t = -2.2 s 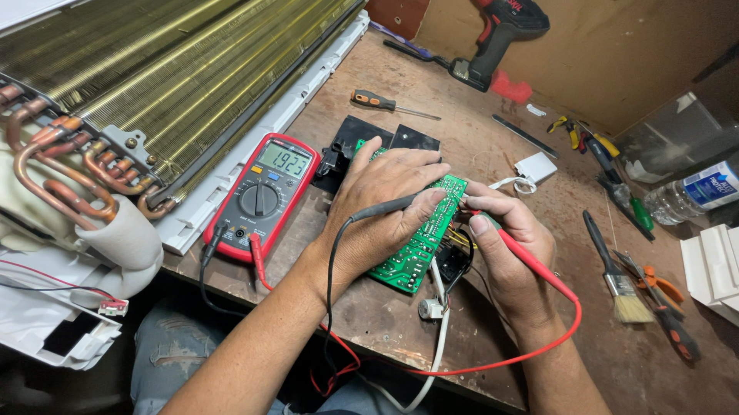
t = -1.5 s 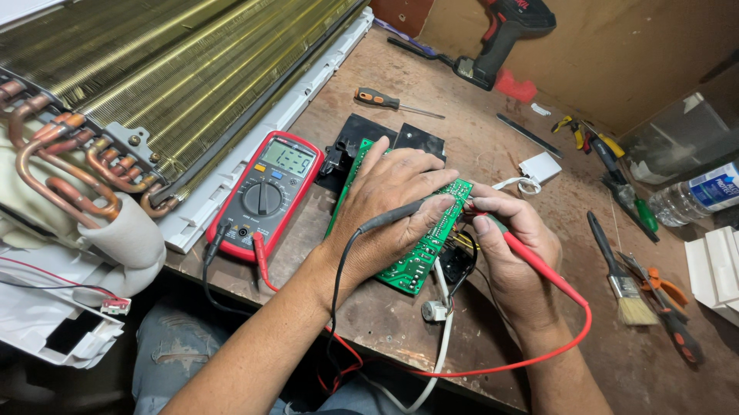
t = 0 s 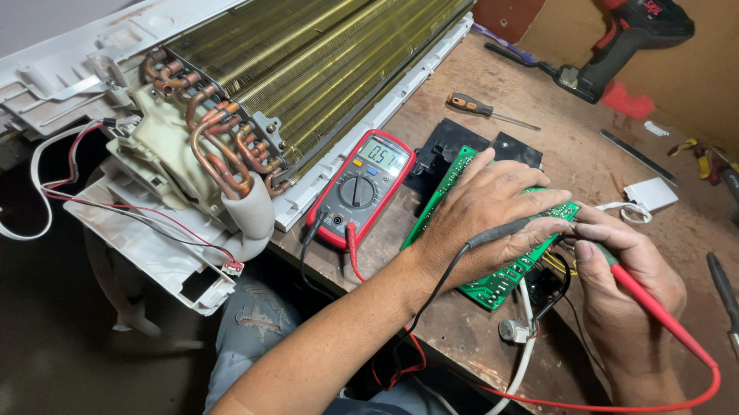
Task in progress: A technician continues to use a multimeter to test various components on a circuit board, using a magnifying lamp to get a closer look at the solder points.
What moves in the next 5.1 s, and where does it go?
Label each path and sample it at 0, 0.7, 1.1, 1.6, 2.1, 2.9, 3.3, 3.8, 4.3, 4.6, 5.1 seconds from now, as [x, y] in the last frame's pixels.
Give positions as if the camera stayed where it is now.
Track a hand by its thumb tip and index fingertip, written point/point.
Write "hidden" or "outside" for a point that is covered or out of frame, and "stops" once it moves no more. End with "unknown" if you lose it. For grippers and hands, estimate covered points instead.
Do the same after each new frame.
black multimeter probe: [508, 229] [507, 229] [505, 230] [505, 230] [505, 230] [506, 231] [507, 232] [495, 230] [492, 223] [490, 221] [488, 218]
right hand: [581, 241]/[582, 229] [581, 240]/[587, 226] [581, 240]/[590, 224] [581, 240]/[590, 225] [582, 240]/[591, 225] [580, 237]/[606, 241] [583, 242]/[611, 244] [579, 244]/[601, 246] stops

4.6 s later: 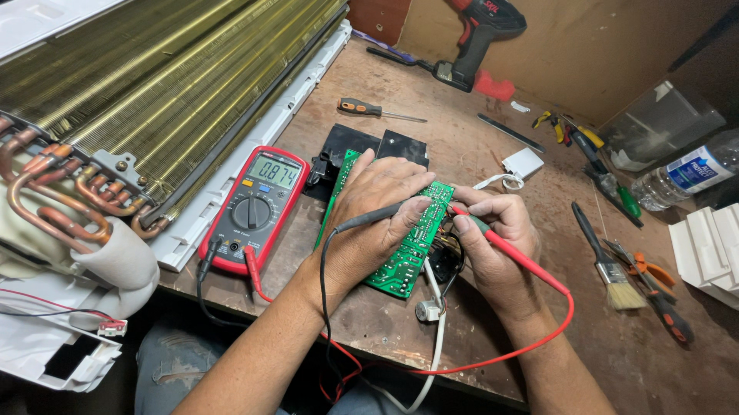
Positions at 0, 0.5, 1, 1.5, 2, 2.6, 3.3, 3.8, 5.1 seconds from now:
left hand: [427, 203]/[434, 180] [423, 201]/[433, 179] [420, 195]/[431, 175] [417, 194]/[432, 179] stops

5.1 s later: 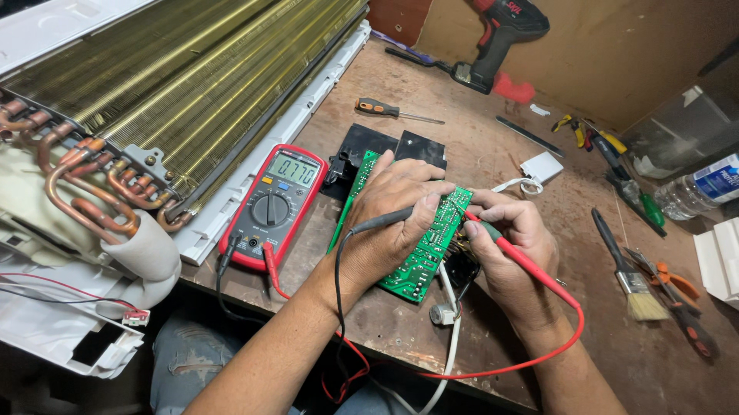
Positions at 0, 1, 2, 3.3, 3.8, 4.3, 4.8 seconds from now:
red multimeter probe: [513, 251] [511, 250] [508, 254] [515, 253] [515, 253] [500, 261] [503, 258]
left hand: [433, 197]/[455, 190] [440, 198]/[455, 188] [441, 199]/[458, 191] stops

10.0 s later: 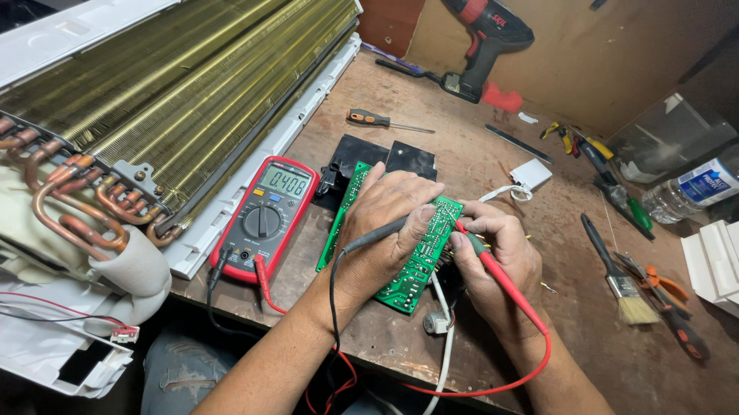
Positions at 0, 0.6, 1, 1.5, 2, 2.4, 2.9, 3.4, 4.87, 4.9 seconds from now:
red multimeter probe: [493, 267] [494, 266] [495, 267] [496, 269] [502, 275] [534, 294] [515, 348] [445, 366] [389, 232] [387, 231]
black multimeter probe: [383, 232] [383, 233] [385, 236] [385, 239] [380, 248] [403, 315] [505, 360] [423, 303] [529, 272] [537, 273]
left hand: [433, 211]/[446, 188] [431, 211]/[442, 190] [433, 213]/[442, 189] [434, 217]/[442, 191] [430, 221]/[436, 186] [467, 280]/[452, 223] [441, 302]/[426, 245] [438, 360]/[462, 351] [428, 223]/[430, 194] [428, 222]/[430, 194]
right hand: [453, 234]/[471, 230] [456, 236]/[471, 230] [457, 236]/[471, 230] [457, 237]/[472, 231] [465, 248]/[474, 226] [507, 267]/[509, 241] [466, 338]/[465, 325] [429, 323]/[412, 290] [498, 252]/[508, 230] [506, 254]/[511, 234]

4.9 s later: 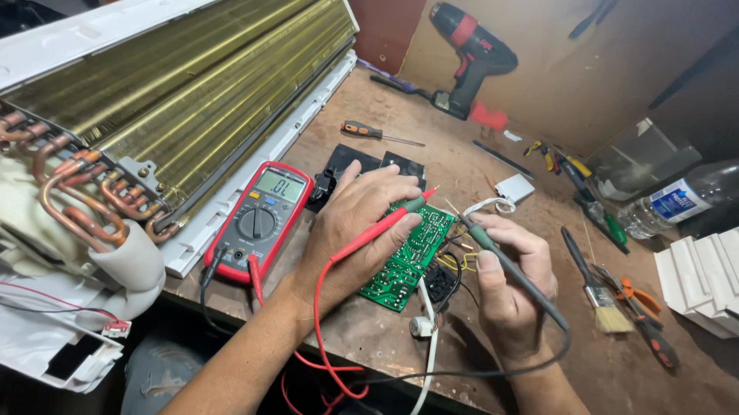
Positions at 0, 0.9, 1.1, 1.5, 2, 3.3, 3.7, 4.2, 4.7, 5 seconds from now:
red multimeter probe: [376, 229] [370, 212] [368, 211] [368, 212] [370, 216] [377, 215] [379, 214] [372, 214] stops
black multimeter probe: [515, 271] [501, 270] [505, 271] [506, 272] [506, 273] [497, 268] [494, 267] [499, 266] [489, 267] [485, 269]
left hand: [415, 221]/[418, 196] [411, 214]/[408, 212] [408, 214]/[410, 209] [407, 212]/[411, 204] [412, 219]/[413, 202] [415, 220]/[409, 208] [415, 220]/[409, 209] [414, 218]/[414, 198] stops
right hand: [487, 253]/[492, 235] [473, 248]/[477, 238] [476, 248]/[480, 237] [476, 249]/[480, 240] [474, 246]/[477, 240] [467, 240]/[479, 237] [464, 241]/[478, 238] [467, 241]/[476, 235] [452, 243]/[464, 230] [450, 243]/[462, 234]

